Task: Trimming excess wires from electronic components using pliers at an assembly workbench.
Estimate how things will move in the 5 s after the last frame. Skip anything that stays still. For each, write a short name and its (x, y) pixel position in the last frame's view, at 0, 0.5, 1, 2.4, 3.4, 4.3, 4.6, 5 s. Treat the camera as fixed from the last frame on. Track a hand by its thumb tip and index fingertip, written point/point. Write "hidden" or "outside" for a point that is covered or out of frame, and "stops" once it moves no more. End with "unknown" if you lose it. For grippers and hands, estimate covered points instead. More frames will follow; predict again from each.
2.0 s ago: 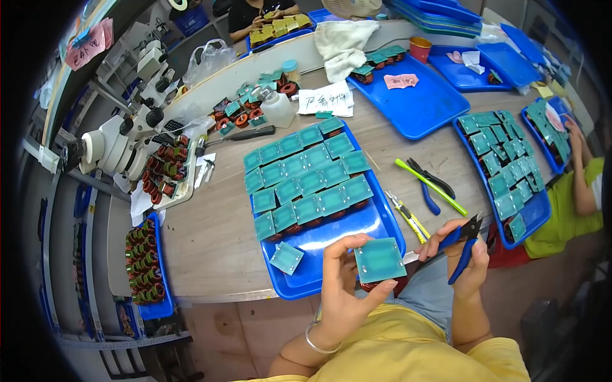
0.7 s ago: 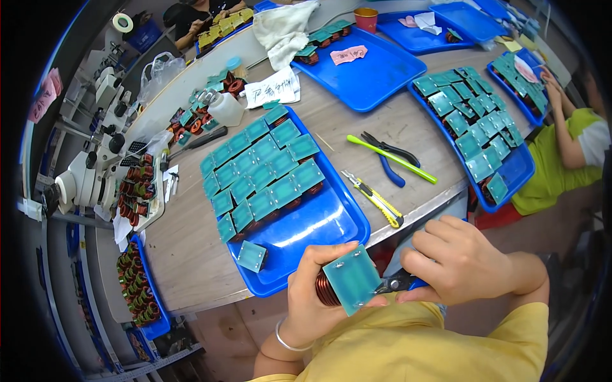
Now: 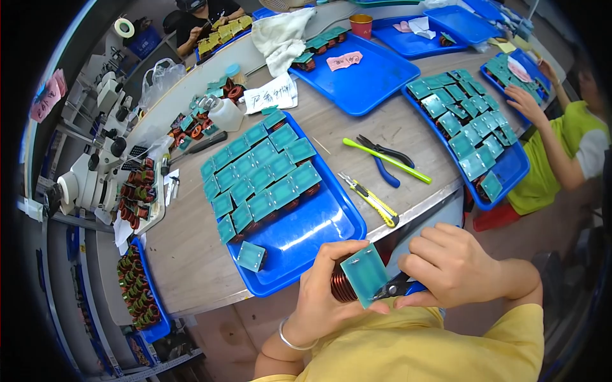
blue-handled cutting pliers: (405, 286) (403, 288) (415, 263) (416, 274) (415, 263) (508, 199) (520, 188) (542, 199)
copper coil with green board: (357, 277) (365, 277) (369, 296) (379, 297) (385, 291) (513, 169) (503, 177) (497, 174)
copper coil with green board: (251, 256) (251, 256) (251, 256) (251, 256) (251, 256) (251, 256) (251, 256) (264, 265)
right hand: (396, 307)/(411, 266) (395, 304)/(417, 271) (400, 286)/(428, 248) (401, 296)/(431, 258) (403, 282)/(430, 253) (502, 181)/(514, 160) (513, 192)/(508, 172) (546, 193)/(537, 182)

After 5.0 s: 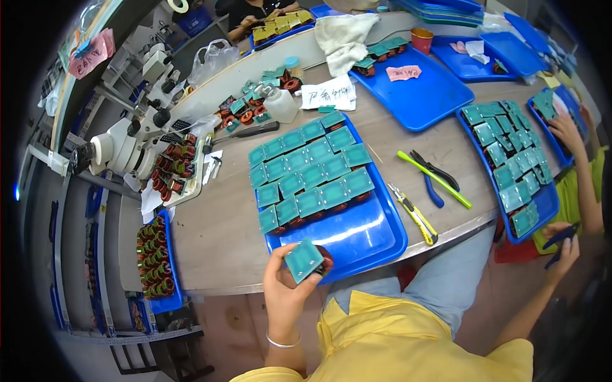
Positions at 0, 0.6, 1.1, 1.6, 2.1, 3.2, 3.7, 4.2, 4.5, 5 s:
blue-handled cutting pliers: (562, 241) (463, 236) (456, 241) (459, 244) (439, 279) (440, 290) (441, 296) (442, 297) (440, 298) (460, 277)
copper coil with green board: (306, 261) (396, 276) (402, 272) (400, 255) (392, 262) (399, 273) (409, 278) (412, 279) (412, 280) (418, 296)
left hand: (324, 274)/(298, 246) (387, 296)/(403, 268) (385, 288)/(400, 246) (387, 280)/(399, 237) (419, 295)/(396, 240) (420, 306)/(399, 248) (421, 311)/(407, 252) (424, 313)/(411, 254) (425, 311)/(412, 255) (426, 329)/(421, 269)
right hand: (567, 236)/(561, 224) (437, 277)/(439, 231) (414, 295)/(432, 243) (424, 277)/(442, 234) (428, 301)/(448, 262) (432, 306)/(456, 280) (432, 312)/(453, 283) (432, 313)/(453, 284) (428, 316)/(455, 286) (442, 296)/(472, 265)

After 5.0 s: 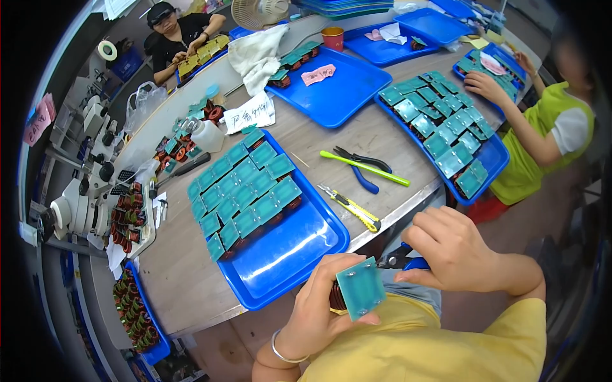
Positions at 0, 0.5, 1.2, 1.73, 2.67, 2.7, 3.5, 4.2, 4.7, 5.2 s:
blue-handled cutting pliers: (406, 258) (405, 267) (401, 267) (398, 269) (519, 166) (521, 167) (489, 184) (396, 215) (399, 211) (410, 208)
copper coil with green board: (359, 288) (364, 297) (369, 291) (370, 289) (506, 159) (509, 160) (485, 159) stops
copper coil with green board: (286, 191) (286, 191) (286, 191) (286, 191) (286, 191) (286, 191) (294, 207) (341, 242) (341, 248) (336, 237)
left hand: (384, 318)/(358, 260) (390, 327)/(366, 265) (391, 319)/(372, 259) (392, 315)/(371, 260) (294, 238)/(270, 204) (289, 231)/(267, 200) (302, 220)/(286, 193) (326, 264)/(339, 228) (306, 255)/(357, 238) (341, 257)/(332, 219)
right hand: (393, 281)/(417, 242) (392, 286)/(420, 251) (388, 291)/(415, 252) (387, 287)/(414, 256) (497, 166)/(513, 159) (502, 162)/(516, 156) (477, 181)/(476, 178) (359, 267)/(372, 223) (363, 268)/(377, 218) (375, 249)/(392, 208)

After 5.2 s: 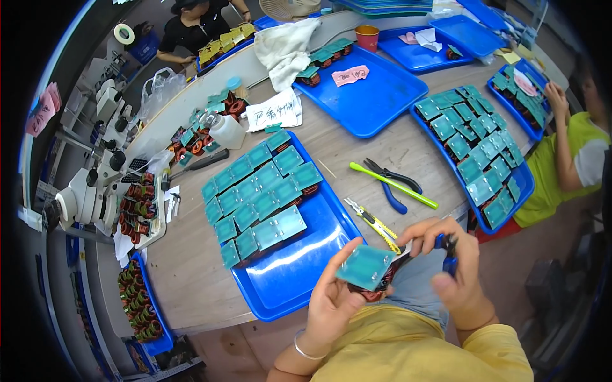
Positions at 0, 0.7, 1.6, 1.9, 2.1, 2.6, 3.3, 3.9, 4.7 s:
blue-handled cutting pliers: (447, 250) (413, 296) (415, 302) (421, 282) (419, 288) (421, 296) (418, 306) (422, 304) (429, 324)
copper coil with green board: (366, 269) (357, 290) (362, 298) (370, 311) (375, 322) (382, 333) (393, 336) (400, 337) (395, 330)
left hand: (370, 292)/(359, 243) (395, 313)/(358, 257) (393, 318)/(362, 265) (400, 336)/(373, 277) (402, 343)/(378, 285) (402, 337)/(386, 290) (407, 337)/(399, 294) (410, 338)/(405, 293) (402, 353)/(386, 283)
right hand: (406, 288)/(428, 248) (403, 319)/(421, 278) (408, 322)/(429, 287) (409, 311)/(430, 270) (407, 311)/(430, 268) (407, 314)/(436, 279) (405, 325)/(431, 289) (409, 321)/(439, 292) (418, 342)/(440, 308)

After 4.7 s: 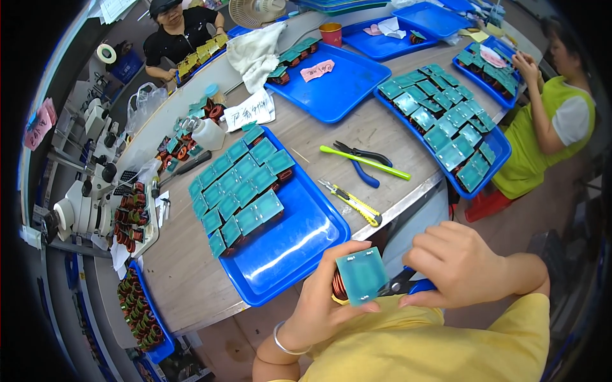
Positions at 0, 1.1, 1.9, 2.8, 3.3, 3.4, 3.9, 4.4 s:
blue-handled cutting pliers: (409, 284) (402, 260) (405, 272) (481, 202) (509, 150) (514, 155) (436, 218) (404, 268)
copper coil with green board: (361, 276) (364, 243) (375, 247) (452, 196) (498, 145) (498, 145) (490, 137) (490, 137)
copper coil with green board: (268, 205) (268, 205) (268, 205) (268, 205) (272, 214) (282, 216) (353, 245) (350, 261)
left hand: (383, 313)/(359, 246) (382, 274)/(359, 225) (391, 287)/(373, 232) (320, 234)/(295, 199) (282, 230)/(258, 208) (300, 234)/(272, 204) (376, 272)/(357, 225) (384, 289)/(343, 237)
right hand: (402, 304)/(417, 264) (395, 282)/(412, 245) (405, 290)/(422, 256) (445, 230)/(468, 205) (493, 148)/(503, 146) (501, 149)/(503, 151) (422, 234)/(420, 199) (397, 293)/(405, 249)

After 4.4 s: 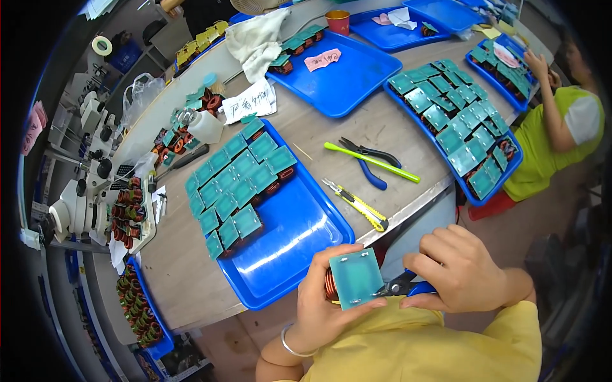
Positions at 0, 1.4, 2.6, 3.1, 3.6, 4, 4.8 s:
blue-handled cutting pliers: (410, 285) (402, 290) (412, 257) (403, 271) (404, 273) (423, 255) (426, 253)
copper coil with green board: (355, 279) (362, 280) (361, 277) (377, 288) (383, 288) (362, 271) (392, 258)
left hand: (389, 305)/(348, 249) (388, 307)/(362, 249) (341, 295)/(361, 246) (393, 327)/(365, 260) (393, 318)/(376, 265) (379, 300)/(354, 244) (369, 284)/(359, 242)
right hand: (401, 310)/(413, 265) (392, 309)/(418, 275) (389, 297)/(400, 248) (391, 292)/(411, 255) (394, 293)/(418, 260) (407, 282)/(424, 247) (389, 296)/(413, 251)

